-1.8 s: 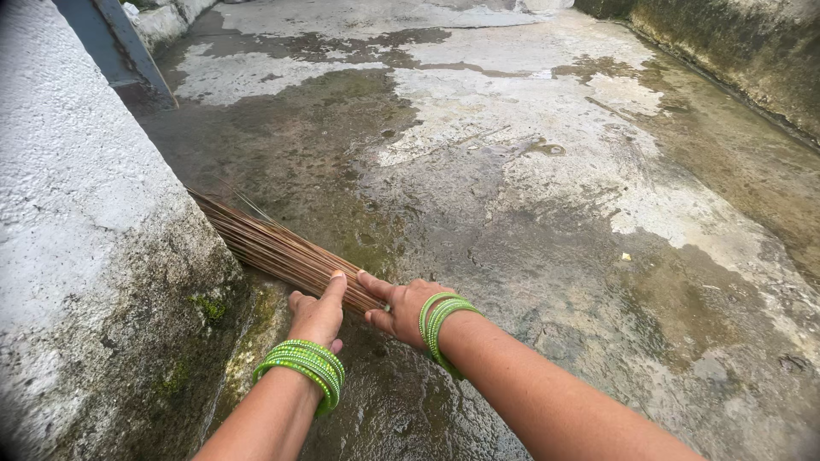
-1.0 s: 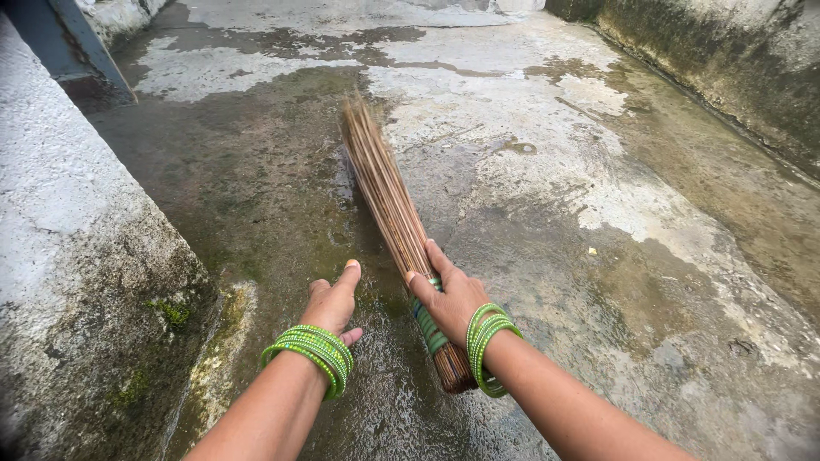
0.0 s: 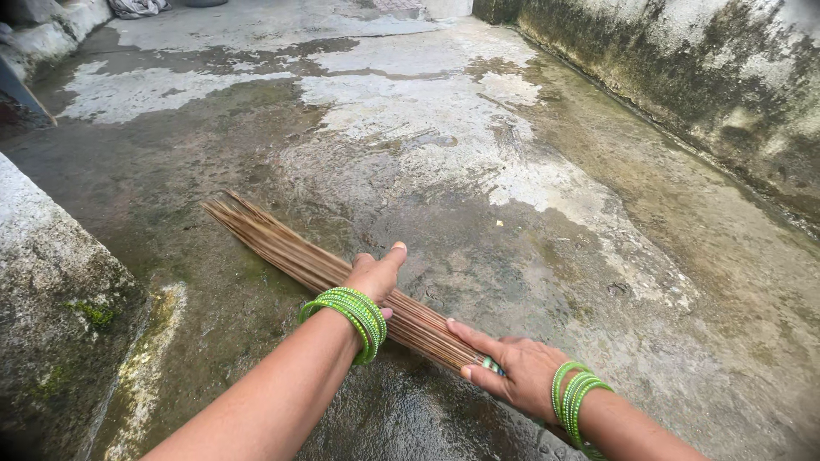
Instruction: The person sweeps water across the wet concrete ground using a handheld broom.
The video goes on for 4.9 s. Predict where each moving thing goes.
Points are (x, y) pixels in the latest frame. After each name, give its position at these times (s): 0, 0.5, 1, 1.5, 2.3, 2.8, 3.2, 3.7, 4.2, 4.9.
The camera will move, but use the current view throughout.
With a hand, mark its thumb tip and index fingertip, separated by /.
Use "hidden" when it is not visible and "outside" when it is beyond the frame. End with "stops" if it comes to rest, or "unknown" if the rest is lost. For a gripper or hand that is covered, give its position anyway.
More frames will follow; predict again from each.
brown stick broom with green binding: (400, 318) (529, 269) (518, 337) (624, 288) (651, 324) (685, 405) (742, 435) (786, 428) (750, 366) outside
left hand: (403, 245)/(373, 259) (441, 261)/(409, 271) (464, 266)/(439, 283) (504, 271)/(469, 272) (558, 323)/(528, 323) (672, 419)/(628, 437) outside/(647, 429) (679, 407)/(639, 406) (671, 376)/(622, 377) outside
right hand: (464, 372)/(449, 320) (568, 335)/(575, 293) (623, 428)/(603, 366) (662, 356)/(676, 323) (557, 338)/(634, 356) outside/(703, 459) outside (654, 421)/outside (694, 443)/(735, 394) outside

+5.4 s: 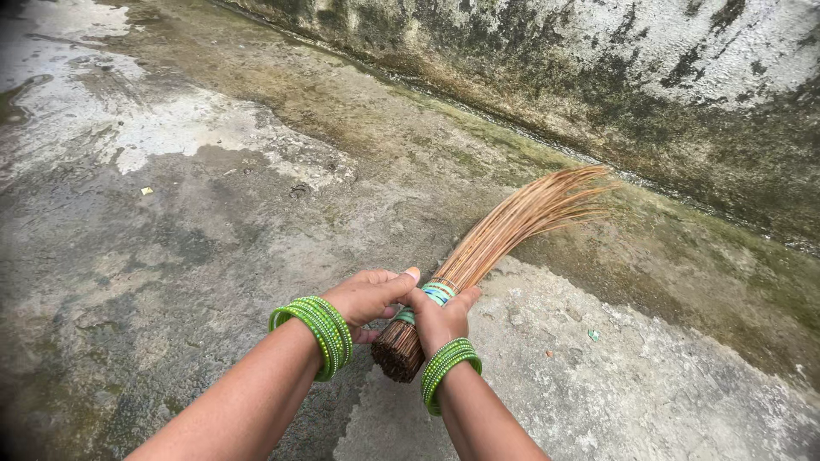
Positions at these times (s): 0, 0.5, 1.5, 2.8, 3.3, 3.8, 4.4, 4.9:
brown stick broom with green binding: (477, 254) (363, 236) (587, 296) (595, 321) (442, 274) (457, 287) (381, 244) (445, 282)
left hand: (412, 276)/(409, 297) (363, 247)/(343, 271) (555, 378)/(522, 321) (527, 317)/(467, 300) (439, 305)/(410, 309) (453, 363)/(435, 335) (394, 281)/(381, 273) (425, 335)/(413, 290)
right hand: (407, 288)/(483, 289) (355, 334)/(383, 266) (495, 367)/(535, 365) (511, 385)/(552, 391) (405, 343)/(422, 328) (402, 373)/(468, 335) (353, 305)/(403, 264) (370, 335)/(441, 328)

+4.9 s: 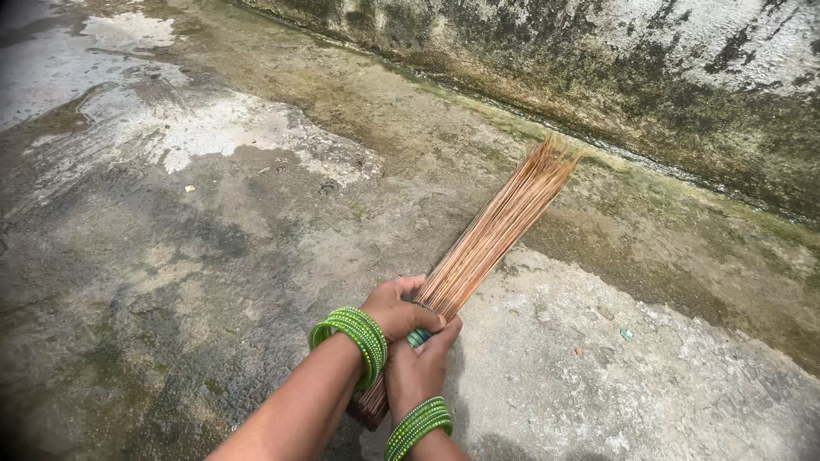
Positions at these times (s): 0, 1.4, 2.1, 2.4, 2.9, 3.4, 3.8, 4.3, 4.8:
brown stick broom with green binding: (461, 271) (308, 173) (219, 181) (144, 182) (246, 195) (191, 140) (210, 166) (166, 135) (143, 176)
left hand: (441, 321)/(431, 279) (215, 257)/(229, 269) (88, 238)/(103, 250) (53, 228)/(66, 244) (95, 200)/(99, 219) (102, 200)/(117, 227) (157, 183)/(167, 208) (138, 169)/(154, 196) (126, 171)/(117, 200)
right hand: (389, 318)/(457, 315) (251, 223)/(307, 215) (147, 251)/(240, 221) (103, 232)/(150, 216) (133, 243)/(229, 244) (192, 188)/(210, 173) (168, 227)/(239, 192) (161, 184)/(192, 153) (119, 229)/(177, 202)

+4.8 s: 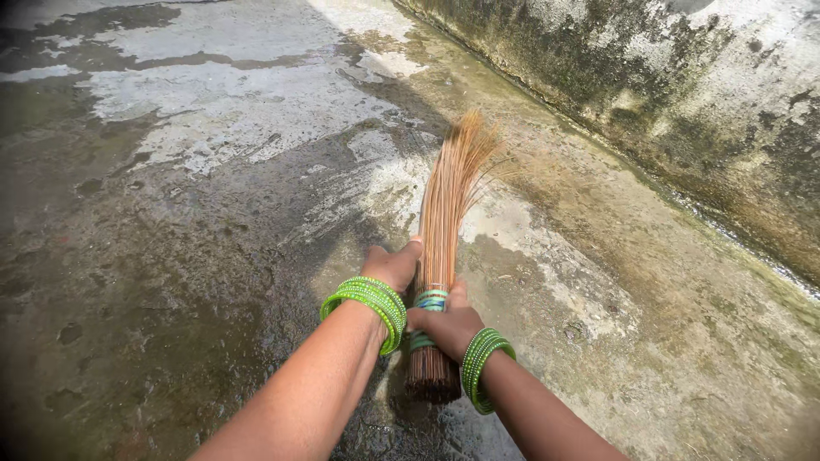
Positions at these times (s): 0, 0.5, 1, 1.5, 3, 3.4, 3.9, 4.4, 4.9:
brown stick broom with green binding: (438, 254) (521, 254) (497, 204) (446, 135) (419, 190) (331, 231) (219, 383) (403, 173) (210, 304)
left hand: (422, 242)/(385, 256) (473, 214)/(430, 227) (393, 207)/(368, 222) (335, 172)/(307, 194) (360, 213)/(318, 227) (323, 280)/(277, 306) (323, 296)/(248, 319) (359, 251)/(308, 281) (306, 256)/(233, 294)
right hand: (411, 316)/(452, 285) (468, 304)/(521, 292) (416, 223)/(469, 242) (451, 172)/(467, 153) (435, 235)/(431, 219) (393, 283)/(391, 232) (408, 353)/(364, 332) (427, 204)/(424, 169) (365, 324)/(339, 291)

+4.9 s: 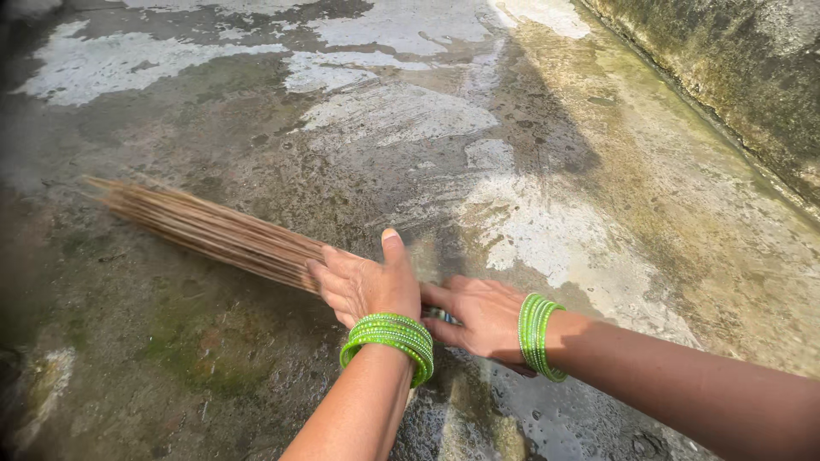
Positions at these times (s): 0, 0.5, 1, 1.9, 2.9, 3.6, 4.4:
brown stick broom with green binding: (295, 260) (334, 219) (163, 311) (305, 266) (484, 192) (98, 274) (137, 282)
left hand: (393, 237)/(320, 254) (348, 249)/(291, 279) (239, 279)/(182, 330) (274, 262)/(226, 296) (379, 192)/(322, 211) (315, 71)/(244, 77) (215, 65)/(155, 96)
right hand: (433, 326)/(416, 282) (391, 262)/(377, 216) (283, 338)/(279, 311) (389, 304)/(371, 264) (535, 240)/(527, 205) (286, 315)/(266, 284) (263, 304)/(261, 277)

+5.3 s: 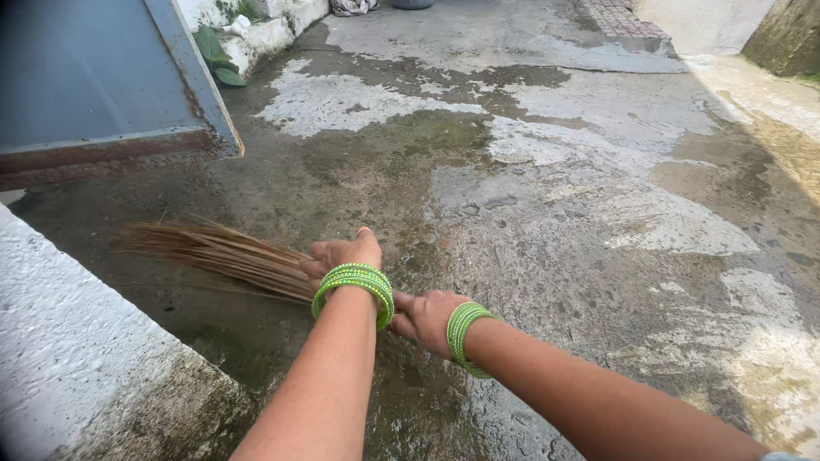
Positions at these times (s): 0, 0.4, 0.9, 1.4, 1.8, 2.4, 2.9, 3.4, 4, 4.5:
brown stick broom with green binding: (288, 273) (480, 241) (377, 276) (545, 242) (553, 225) (469, 214) (638, 220) (544, 241) (694, 226) (578, 260)
left hand: (362, 233)/(302, 252) (403, 233)/(346, 245) (456, 228)/(394, 234) (473, 244)/(415, 246) (494, 225)/(430, 224) (489, 235)/(428, 241) (507, 219)/(439, 219) (567, 187)/(487, 181) (615, 183)/(534, 163) (663, 263)/(581, 251)
right hand: (386, 319)/(391, 297) (501, 267)/(507, 245) (477, 363)/(462, 309) (577, 288)/(583, 260) (551, 267)/(575, 234) (505, 271)/(503, 232) (626, 249)/(653, 236) (569, 291)/(572, 249) (681, 247)/(712, 236) (659, 362)/(642, 312)

